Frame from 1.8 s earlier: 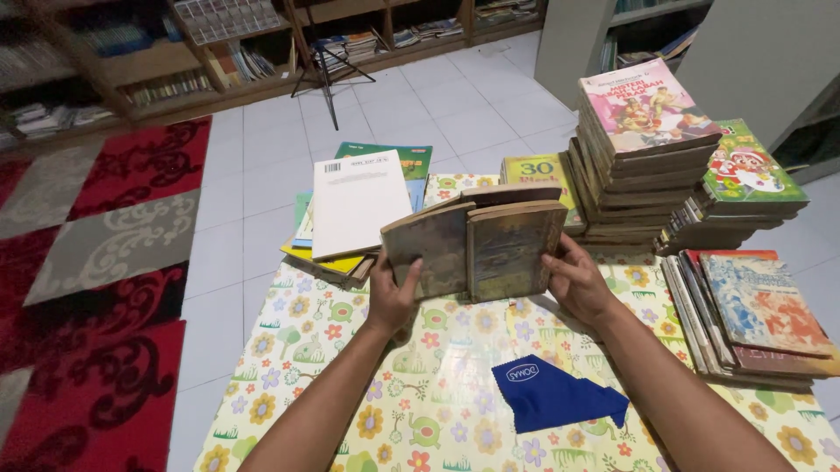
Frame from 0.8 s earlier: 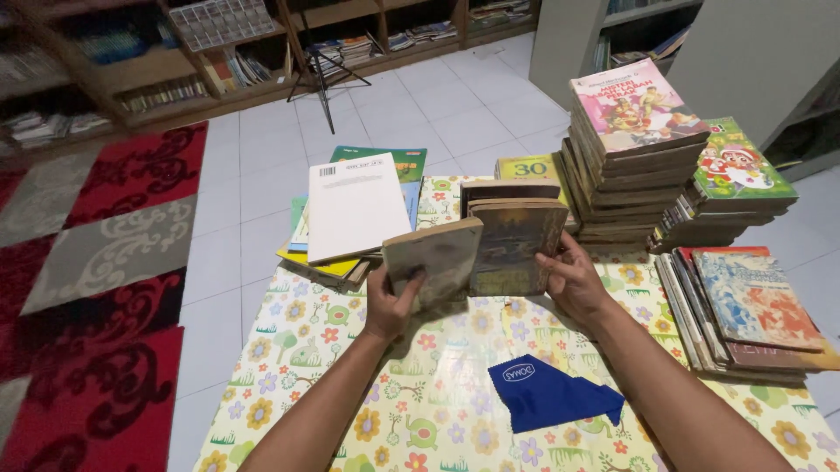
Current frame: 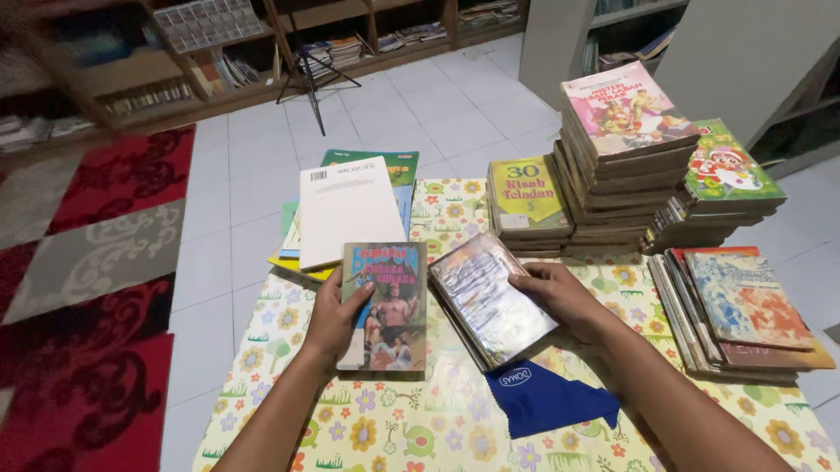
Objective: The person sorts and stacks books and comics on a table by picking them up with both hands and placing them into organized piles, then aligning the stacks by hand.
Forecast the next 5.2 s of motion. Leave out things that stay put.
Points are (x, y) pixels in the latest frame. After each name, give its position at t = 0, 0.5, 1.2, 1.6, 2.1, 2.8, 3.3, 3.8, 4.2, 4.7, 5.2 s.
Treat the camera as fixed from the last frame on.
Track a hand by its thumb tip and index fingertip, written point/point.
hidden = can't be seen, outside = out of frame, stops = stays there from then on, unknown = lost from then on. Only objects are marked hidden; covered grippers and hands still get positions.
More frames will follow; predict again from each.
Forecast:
blue and pink paperback with people on cover: (385, 307) (390, 309) (399, 305) (416, 301) (419, 298) (423, 304) (459, 304) (474, 310) stops
dark purple book with pale title: hidden hidden hidden (477, 321) (477, 321) (477, 321) (477, 321) (477, 321) (477, 321) (497, 377) (484, 373)
bundle of paperbacks with purple Sengketa cover: (491, 300) (464, 307) (485, 311) (513, 312) (530, 307) (570, 322) (609, 339) stops
left hand: (374, 287)/(369, 270) (376, 291)/(368, 273) (387, 287)/(378, 270) (401, 282)/(393, 265) (400, 282)/(391, 266) (407, 293)/(394, 269) (440, 298)/(423, 274) (445, 293)/(431, 273) (450, 289)/(445, 270) (453, 293)/(431, 270) (457, 291)/(421, 265)
right hand: (507, 286)/(503, 286) (490, 305)/(515, 300) (497, 309)/(519, 306) (516, 310)/(523, 296) (538, 314)/(534, 301) (574, 313)/(585, 291) (494, 312)/(492, 286) (505, 308)/(505, 289) (499, 314)/(502, 292) (495, 317)/(500, 295) (489, 318)/(504, 308)

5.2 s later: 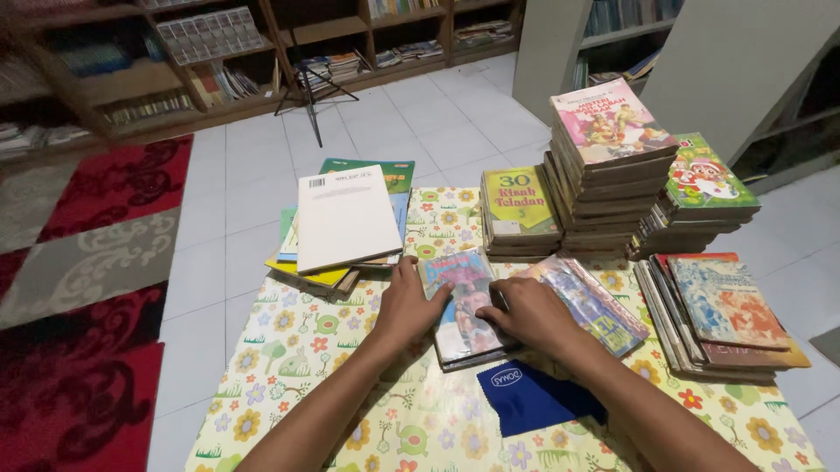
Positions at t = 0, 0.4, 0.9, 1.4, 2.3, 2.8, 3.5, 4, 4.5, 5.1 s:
blue and pink paperback with people on cover: (463, 305) (466, 303) (469, 286) (472, 286) (469, 278) (472, 322) (530, 284) (620, 181) (626, 100) (622, 119)
dark purple book with pale title: (475, 359) (478, 359) (468, 241) (471, 242) (471, 216) hidden hidden hidden hidden hidden
left hand: (450, 288)/(416, 263) (444, 276)/(416, 269) (453, 282)/(446, 256) (458, 309)/(451, 283) (464, 296)/(451, 277) (464, 320)/(465, 300) (477, 297)/(476, 286) (564, 184)/(544, 181) (573, 104)/(555, 121) (567, 118)/(555, 137)
right hand: (481, 314)/(496, 305) (481, 315)/(493, 291) (482, 298)/(486, 268) (494, 310)/(494, 276) (502, 283)/(502, 266) (511, 278)/(509, 278) (577, 275)/(573, 269) (691, 174)/(688, 174) (680, 92)/(681, 104) (670, 105)/(673, 119)

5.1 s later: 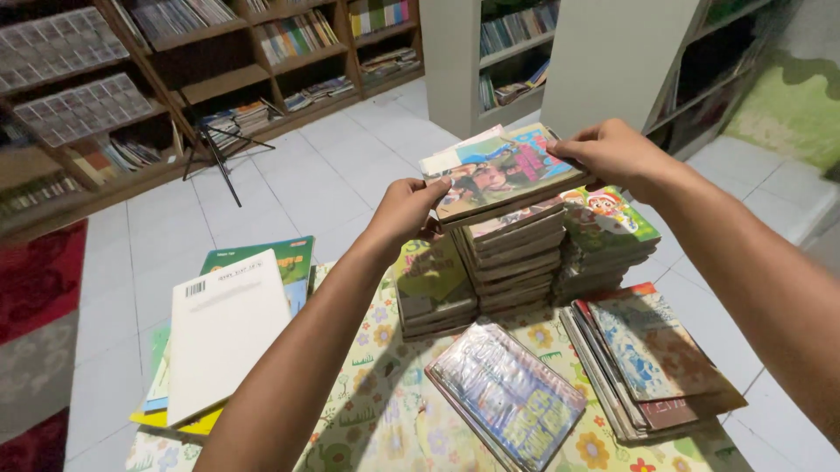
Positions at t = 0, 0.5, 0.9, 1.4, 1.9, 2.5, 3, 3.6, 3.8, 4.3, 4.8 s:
bundle of paperbacks with purple Sengketa cover: (505, 395) (505, 395) (505, 395) (509, 403) (506, 400) (421, 386) (411, 395) (418, 400) (455, 369) (519, 233) (499, 163)
left hand: (446, 184)/(442, 202) (430, 192)/(434, 216) (433, 289)/(427, 296) (444, 383)/(427, 376) (450, 385)/(436, 373) (387, 390)/(378, 359) (396, 431)/(382, 389) (399, 440)/(386, 422) (406, 420)/(406, 401) (429, 259)/(436, 250) (426, 180)/(430, 191)
right hand: (550, 151)/(559, 162) (574, 143)/(580, 159) (582, 249)/(584, 251) (515, 380)/(538, 360) (504, 393)/(517, 359) (449, 403)/(444, 360) (431, 388)/(429, 343) (427, 382)/(426, 357) (488, 345)/(479, 323) (585, 211)/(573, 209) (541, 137)/(558, 137)

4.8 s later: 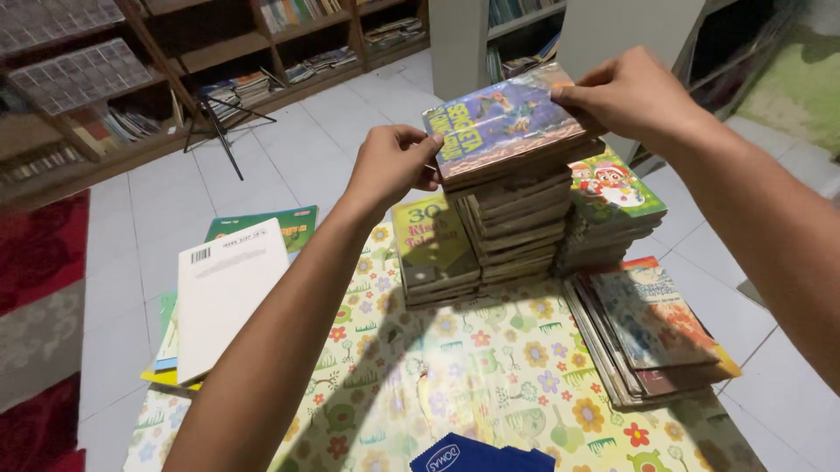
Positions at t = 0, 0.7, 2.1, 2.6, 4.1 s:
small blue, white and orange book: (650, 316) (650, 316) (650, 316) (675, 313) (654, 312)
red Wiro Sableng Kematian paperback: (682, 378) (682, 378) (682, 378) (716, 376) (697, 374)
left hand: (436, 139)/(440, 152) (439, 144)/(438, 153) (527, 302)/(521, 297) (659, 306)/(602, 290) (657, 370)/(609, 292)
right hand: (557, 95)/(574, 97) (557, 106)/(574, 106) (696, 227)/(696, 225) (698, 277)/(675, 275) (657, 298)/(654, 269)

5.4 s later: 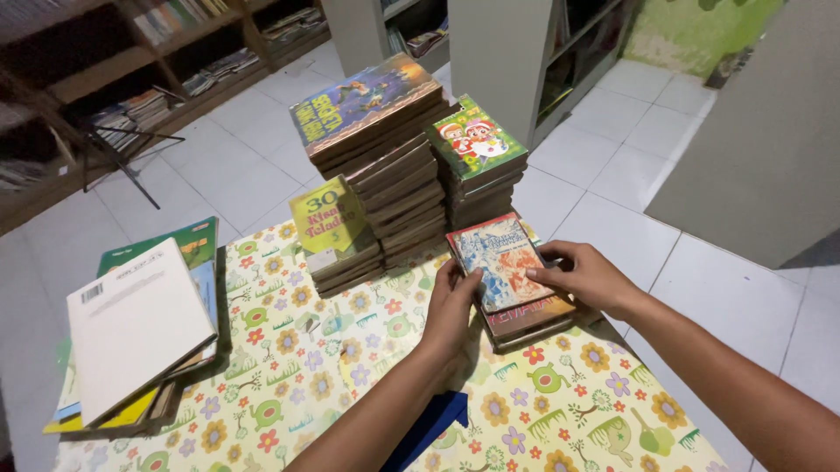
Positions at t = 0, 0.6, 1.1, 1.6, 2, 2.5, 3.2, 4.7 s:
small blue, white and orange book: (505, 264) (333, 327) (358, 320) (408, 307) (388, 332) stops
red Wiro Sableng Kematian paperback: (529, 315) (357, 389) (291, 365) (298, 362) (306, 360) (332, 352) (312, 443) (312, 443)
glossy Muslihat paperback: hidden hidden hidden hidden hidden (131, 462) (144, 456) (233, 435)
bundle of books with black Misteri Bisikan Mumi cover: hidden (296, 371) (252, 417) (251, 414) (249, 422) outside outside outside
left hand: (481, 265)/(454, 260) (315, 357)/(305, 318) (253, 375)/(251, 355) (259, 375)/(254, 357) (260, 380)/(251, 356) (182, 424)/(177, 409) (182, 418)/(181, 407) (155, 420)/(146, 399)
right hand: (529, 281)/(531, 262) (362, 334)/(361, 317) (385, 320)/(388, 307) (429, 309)/(440, 295) (345, 335)/(356, 320) (355, 345)/(356, 327) (285, 377)/(299, 358) (255, 388)/(264, 363)

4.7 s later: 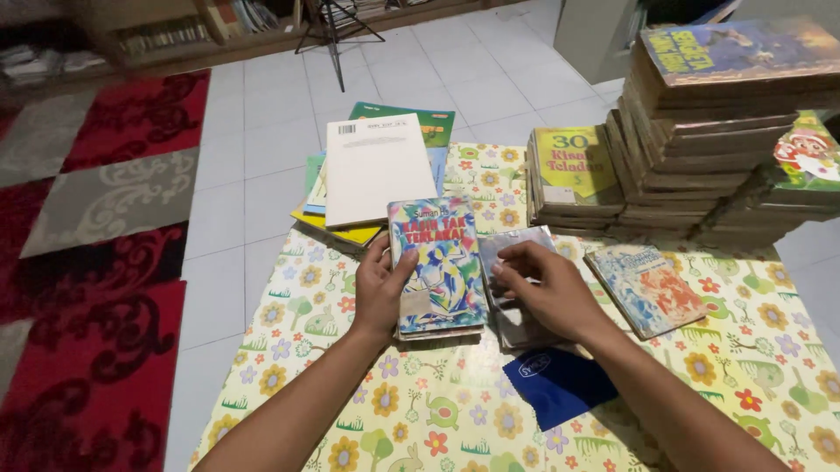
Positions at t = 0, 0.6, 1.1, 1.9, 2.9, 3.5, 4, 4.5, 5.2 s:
colorful Kasih Tak Terlarai book: (437, 265) (484, 262) (656, 288) (671, 286) stops
bundle of books with black Misteri Bisikan Mumi cover: (438, 337) (421, 275) (441, 278) (441, 276) (449, 270) (451, 264) (524, 277) (549, 293) (545, 295)
left hand: (416, 254)/(402, 234) (413, 248)/(405, 238) (414, 251)/(407, 241) (408, 249)/(407, 239) (435, 275)/(424, 256) (445, 276)/(429, 251) (461, 252)/(461, 253) (491, 292)/(468, 300) (621, 91)/(592, 130)
right hand: (497, 272)/(501, 257) (519, 268)/(523, 261) (699, 276)/(689, 270) (520, 256)/(518, 251) (481, 300)/(471, 261) (478, 297)/(473, 251) (554, 269)/(535, 252) (607, 264)/(606, 255) outside

